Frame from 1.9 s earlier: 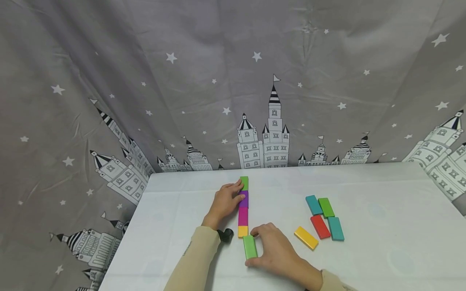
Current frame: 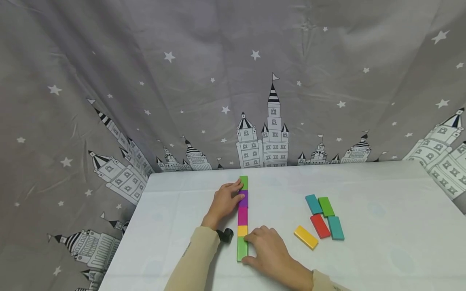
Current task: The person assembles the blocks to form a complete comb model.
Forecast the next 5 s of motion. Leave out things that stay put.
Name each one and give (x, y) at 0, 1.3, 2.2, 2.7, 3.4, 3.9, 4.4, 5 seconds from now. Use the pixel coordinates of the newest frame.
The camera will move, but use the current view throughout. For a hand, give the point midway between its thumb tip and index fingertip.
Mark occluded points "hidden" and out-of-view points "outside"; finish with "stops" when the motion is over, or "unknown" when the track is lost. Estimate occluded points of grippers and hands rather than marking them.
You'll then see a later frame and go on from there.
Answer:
long yellow block: (306, 238) (306, 238) (306, 238) (303, 240) (301, 239) (295, 241) (283, 245) (269, 252)
right hand: (235, 250) (293, 225) (294, 236) (291, 238) (291, 239) (284, 241) (273, 246) (259, 253)

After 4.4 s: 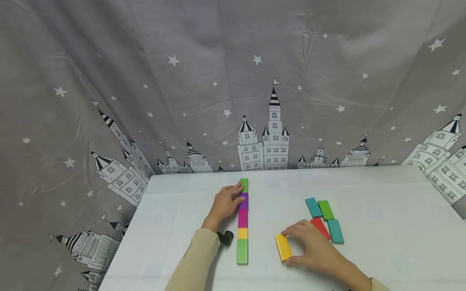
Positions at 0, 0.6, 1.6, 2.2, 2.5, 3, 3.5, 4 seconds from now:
long yellow block: (283, 247) (269, 254) (249, 273) (246, 276) (245, 277) (246, 277) (239, 283) (239, 283)
right hand: (273, 248) (259, 255) (239, 274) (235, 277) (235, 278) (237, 280) (229, 285) (229, 286)

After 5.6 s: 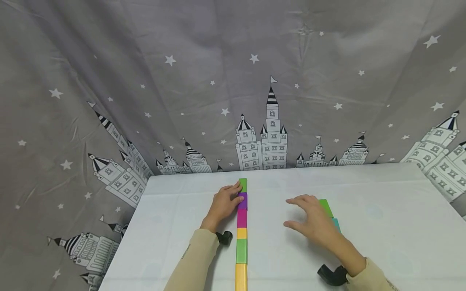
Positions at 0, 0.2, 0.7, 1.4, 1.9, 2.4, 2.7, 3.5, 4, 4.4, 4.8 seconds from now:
teal block: (313, 204) (313, 204) (313, 204) (311, 205) (303, 203) (303, 202) (303, 201) (288, 187) (274, 185) (267, 183) (261, 181)
right hand: (276, 212) (288, 205) (300, 200) (300, 204) (293, 201) (297, 204) (298, 204) (284, 188) (269, 186) (262, 183) (256, 181)

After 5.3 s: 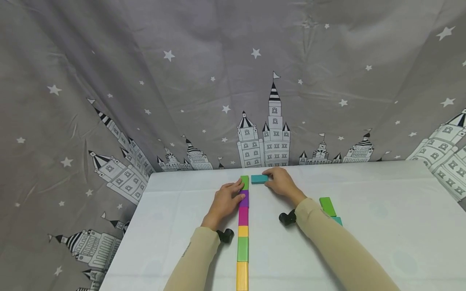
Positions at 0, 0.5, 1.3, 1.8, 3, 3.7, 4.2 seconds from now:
right hand: (255, 178) (253, 178) (252, 179) (257, 173) (310, 187) (322, 208) (322, 205)

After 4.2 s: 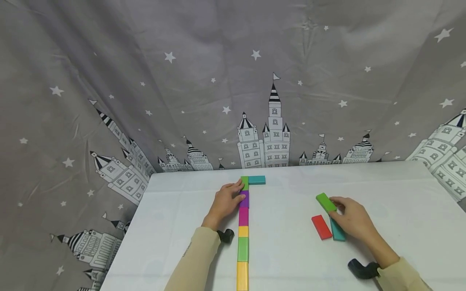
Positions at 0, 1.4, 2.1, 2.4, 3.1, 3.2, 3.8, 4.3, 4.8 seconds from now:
green block: (326, 203) (324, 197) (302, 191) (291, 191) (273, 189) (271, 189) (262, 191) (259, 191) (257, 191)
right hand: (322, 206) (320, 201) (298, 193) (286, 191) (269, 189) (267, 189) (257, 190) (255, 190) (253, 190)

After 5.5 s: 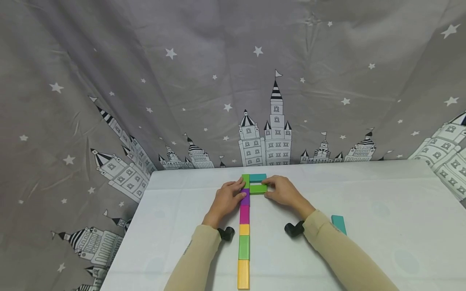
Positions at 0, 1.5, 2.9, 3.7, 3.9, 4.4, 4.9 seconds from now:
teal block: (339, 224) (339, 224) (344, 221) (328, 204) (320, 201) (299, 199) (282, 198)
right hand: (255, 188) (322, 214) (339, 225) (325, 207) (316, 204) (295, 200) (279, 199)

